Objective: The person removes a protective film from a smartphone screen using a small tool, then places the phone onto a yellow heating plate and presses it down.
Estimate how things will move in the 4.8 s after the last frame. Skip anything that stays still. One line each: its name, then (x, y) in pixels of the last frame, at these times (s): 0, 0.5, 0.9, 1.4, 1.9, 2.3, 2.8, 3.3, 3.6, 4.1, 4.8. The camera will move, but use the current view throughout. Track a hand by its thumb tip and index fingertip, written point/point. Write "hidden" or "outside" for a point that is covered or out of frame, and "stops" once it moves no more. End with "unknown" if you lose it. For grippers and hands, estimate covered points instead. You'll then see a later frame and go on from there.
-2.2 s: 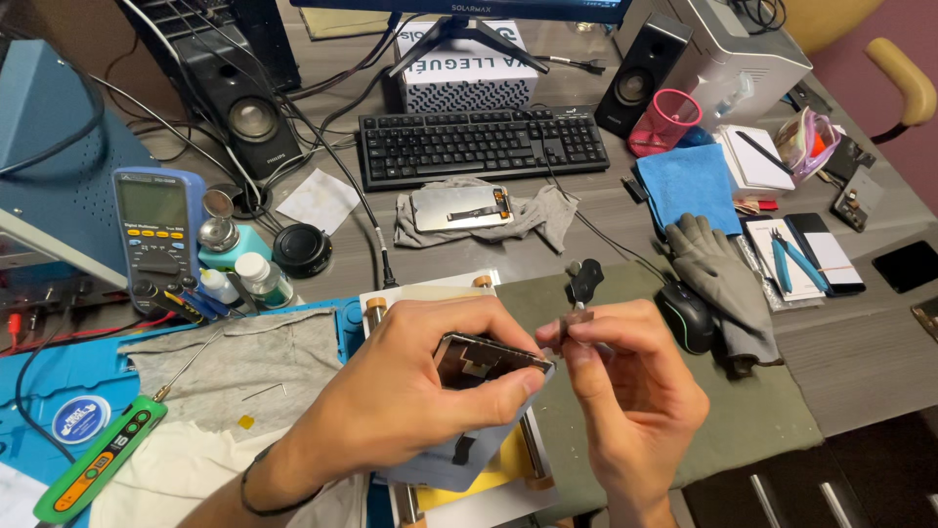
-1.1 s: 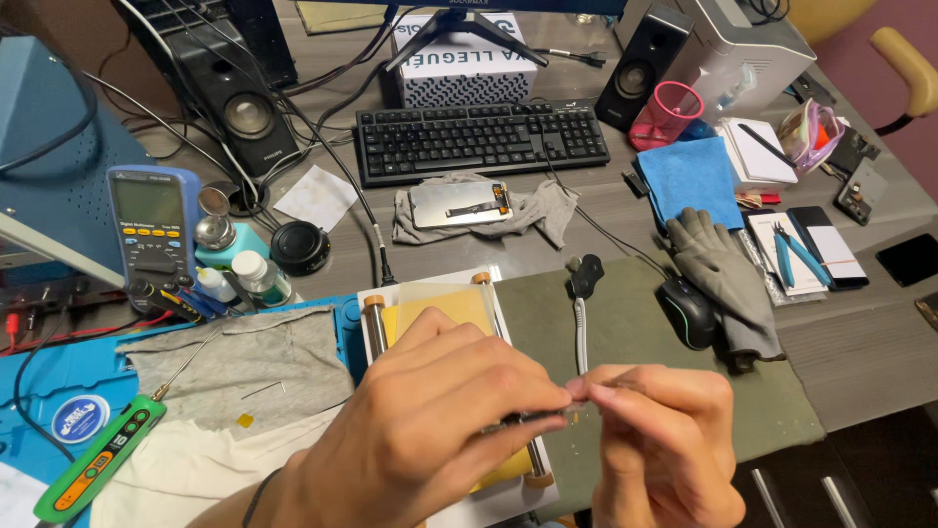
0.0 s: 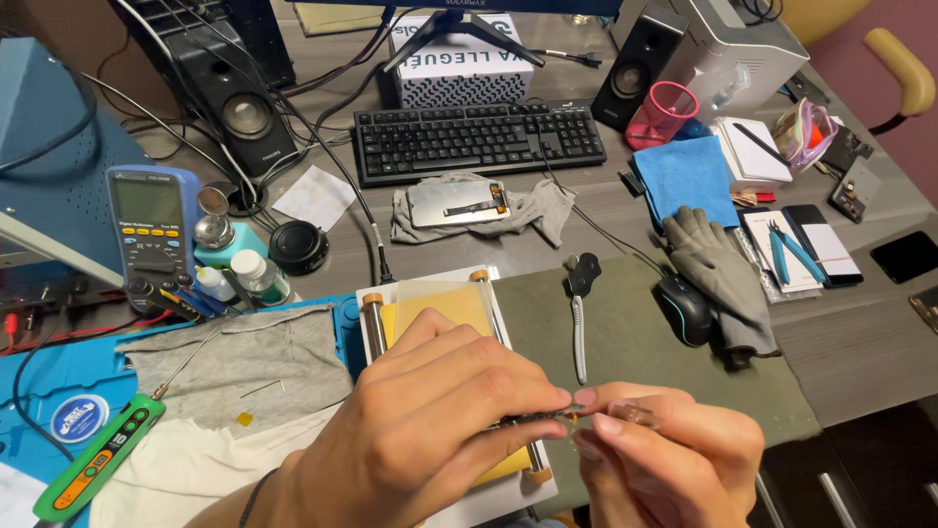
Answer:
cracked smartphone screen: (513, 421) (516, 411) (506, 392) (505, 392) (515, 395) (519, 390) (511, 385) (498, 420) (505, 435) (517, 441) (518, 443)
small metal razor blade: (621, 412) (596, 416) (589, 408) (597, 402) (603, 386) (599, 398) (589, 395) (601, 375) (591, 376) (587, 367) (581, 363)
left hand: (564, 426)/(561, 403) (554, 414)/(561, 397) (557, 420)/(555, 390) (555, 421)/(555, 392) (557, 418)/(562, 389) (555, 410)/(550, 387) (550, 404)/(554, 383) (549, 397)/(557, 398) (549, 381)/(552, 392) (530, 368)/(562, 368) (543, 365)/(542, 363)
right hand: (591, 430)/(607, 420) (581, 383)/(586, 410) (550, 404)/(567, 403) (562, 403)/(584, 407) (573, 385)/(591, 390) (561, 392)/(579, 397) (558, 399)/(569, 397) (565, 415)/(587, 383) (569, 410)/(572, 397) (566, 390)/(571, 391) (559, 388)/(566, 387)

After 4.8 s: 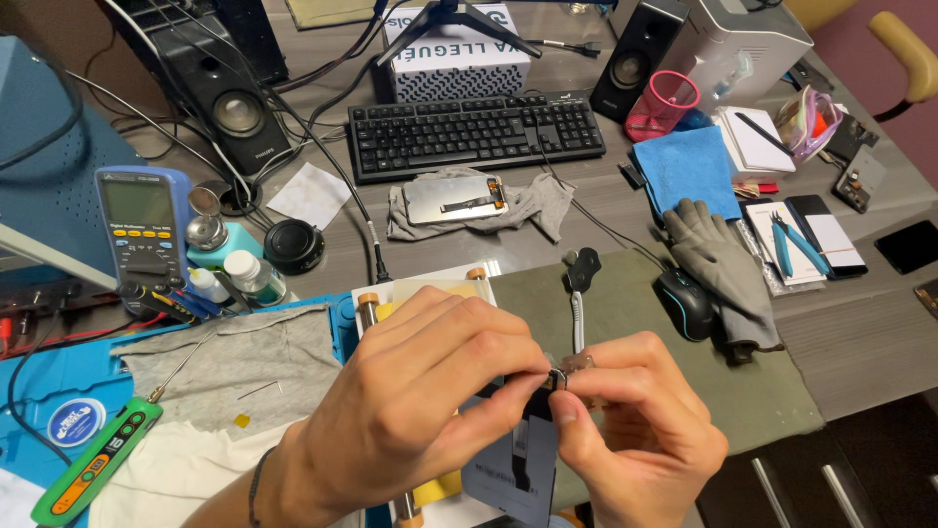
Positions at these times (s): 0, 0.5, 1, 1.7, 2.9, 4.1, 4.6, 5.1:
cracked smartphone screen: (513, 447) (523, 451) (526, 455) (532, 456) (523, 469) (505, 436) (519, 435) (513, 435)
small metal razor blade: (577, 364) (594, 370) (597, 374) (592, 375) (589, 372) (558, 352) (583, 365) (583, 363)
left hand: (537, 368)/(536, 366) (530, 406)/(549, 390) (532, 420)/(553, 400) (543, 390)/(548, 392) (533, 395)/(550, 403) (507, 369)/(517, 379) (540, 389)/(544, 383) (529, 381)/(543, 385)
right hand: (555, 390)/(563, 388) (581, 395)/(583, 395) (581, 402)/(580, 402) (574, 400)/(575, 399) (579, 400)/(576, 403) (554, 377)/(554, 381) (565, 396)/(567, 388) (565, 388)/(567, 386)

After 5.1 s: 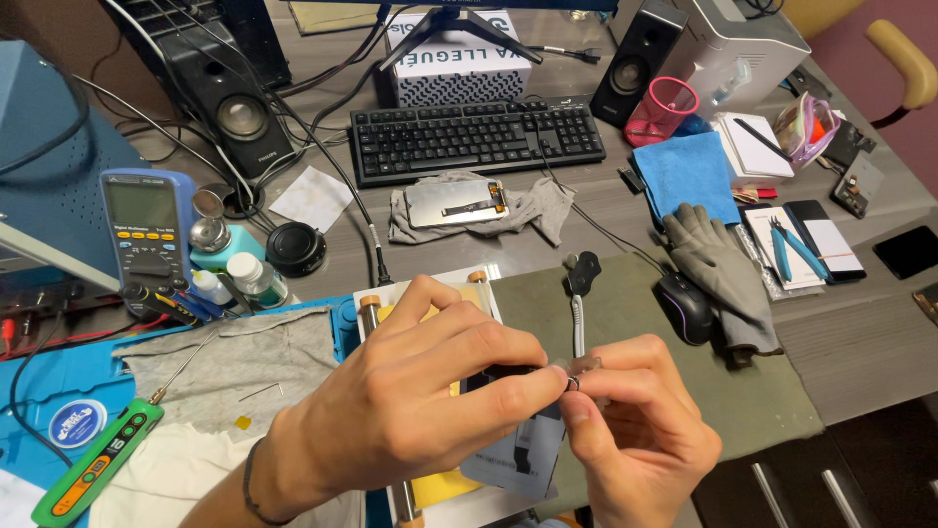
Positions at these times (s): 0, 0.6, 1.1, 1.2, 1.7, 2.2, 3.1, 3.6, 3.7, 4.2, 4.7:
cracked smartphone screen: (516, 436) (519, 448) (538, 428) (540, 420) (553, 425) (553, 438) (555, 432) (520, 433) (515, 421) (523, 421) (512, 423)
small metal razor blade: (585, 365) (583, 353) (593, 372) (594, 376) (598, 390) (597, 408) (592, 399) (592, 381) (595, 377) (599, 376) (625, 386)
left hand: (533, 381)/(546, 385) (538, 463)/(547, 376) (511, 416)/(552, 408) (532, 426)/(553, 413) (527, 454)/(575, 432) (536, 448)/(568, 443) (526, 450)/(556, 440) (566, 411)/(544, 400) (569, 411)/(524, 372) (577, 407)/(563, 393) (576, 390)/(581, 365)
right hand: (567, 390)/(569, 387) (583, 385)/(574, 382) (589, 407)/(583, 402) (590, 409)/(580, 408) (602, 425)/(584, 418) (592, 450)/(575, 427) (578, 435)/(566, 420) (580, 415)/(574, 401) (582, 410)/(574, 399) (590, 411)/(583, 394) (625, 381)/(719, 419)

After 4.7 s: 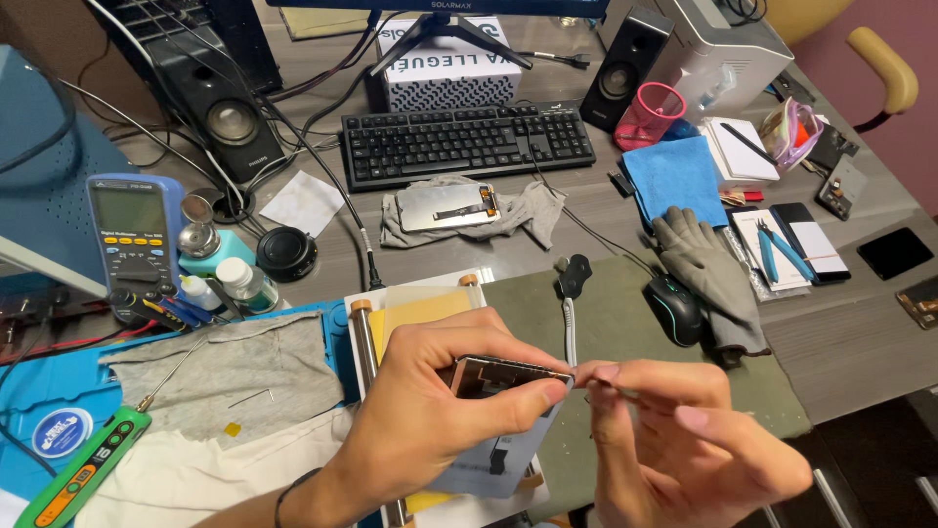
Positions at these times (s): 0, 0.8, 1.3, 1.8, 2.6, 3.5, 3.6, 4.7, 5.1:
cracked smartphone screen: (498, 425) (490, 408) (490, 406) (490, 412) (491, 395) (494, 396) (491, 397) (488, 397) (507, 454)
small metal razor blade: (608, 387) (562, 394) (561, 392) (563, 392) (571, 359) (558, 364) (556, 366) (558, 358) (569, 400)
left hand: (562, 392)/(566, 366) (541, 380)/(535, 372) (538, 375)/(539, 372) (543, 378)/(540, 378) (543, 399)/(511, 363) (544, 401)/(515, 369) (542, 401)/(514, 368) (528, 395)/(526, 376) (545, 425)/(534, 427)
right hand: (609, 381)/(699, 418) (565, 394)/(575, 387) (562, 395)/(572, 386) (572, 390)/(572, 385) (576, 370)/(552, 366) (563, 380)/(558, 388) (561, 379)/(560, 389) (558, 380)/(555, 385) (569, 410)/(575, 403)

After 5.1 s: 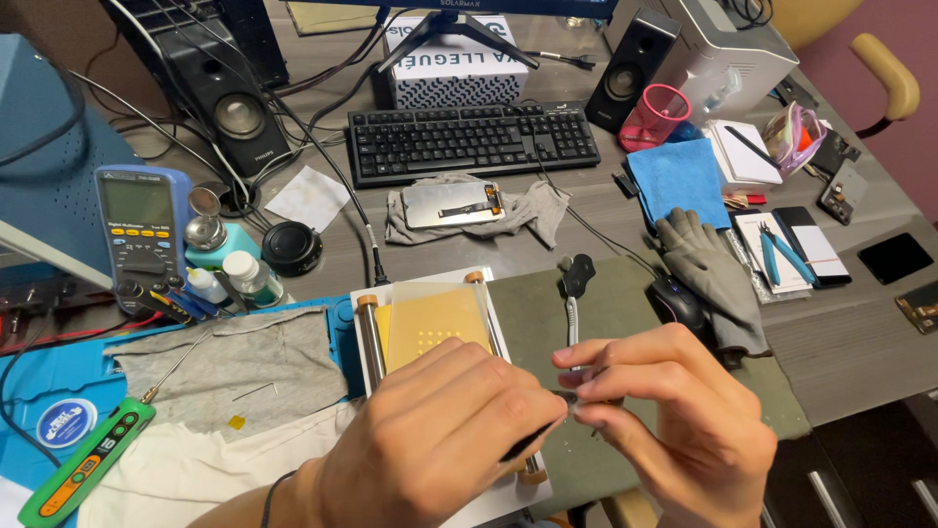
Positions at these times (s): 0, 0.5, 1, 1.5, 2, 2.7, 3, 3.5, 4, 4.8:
cracked smartphone screen: (520, 443) (467, 387) (452, 389) (452, 390) (453, 383) (451, 387) (449, 381) (451, 382) (454, 384) (459, 386)
small metal razor blade: (579, 393) (599, 417) (603, 446) (601, 445) (585, 444) (603, 416) (594, 409) (600, 414) (601, 419) (609, 426)
left hand: (559, 415)/(547, 418) (554, 460)/(563, 441) (540, 485)/(565, 472) (544, 501)/(558, 468) (561, 499)/(559, 462) (565, 481)/(558, 458) (558, 472)/(560, 451) (546, 478)/(555, 450) (546, 471)/(557, 452) (540, 467)/(550, 452)
right hand: (578, 402)/(585, 396) (576, 439)/(605, 426) (601, 458)/(593, 466) (599, 451)/(593, 463) (604, 457)/(692, 437) (613, 417)/(698, 366) (605, 411)/(694, 366) (617, 422)/(725, 402) (613, 420)/(723, 421) (626, 417)/(730, 435)

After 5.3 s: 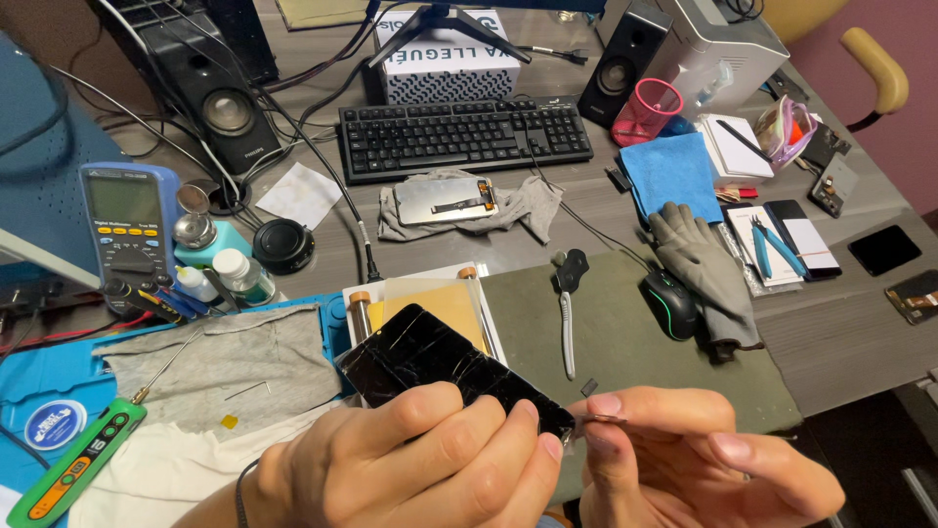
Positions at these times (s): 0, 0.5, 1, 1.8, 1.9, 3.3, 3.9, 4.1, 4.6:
cracked smartphone screen: (447, 381) (448, 378) (457, 378) (464, 381) (464, 381) (476, 362) (456, 354) (524, 357) (458, 373)
small metal razor blade: (598, 419) (596, 414) (598, 420) (597, 423) (595, 426) (571, 377) (561, 389) (562, 398) (582, 357)
left hand: (538, 463)/(548, 448) (534, 457)/(548, 444) (539, 461)/(547, 450) (529, 475)/(548, 451) (529, 478)/(549, 449) (545, 445)/(543, 396) (543, 434)/(537, 381) (495, 418)/(530, 376) (513, 343)/(492, 313)
right hand: (609, 427)/(720, 439) (604, 424)/(716, 441) (606, 419)/(717, 448) (605, 428)/(714, 447) (600, 438)/(712, 453) (576, 377)/(568, 385) (551, 391)/(557, 397) (571, 410)/(561, 397) (590, 369)/(582, 358)

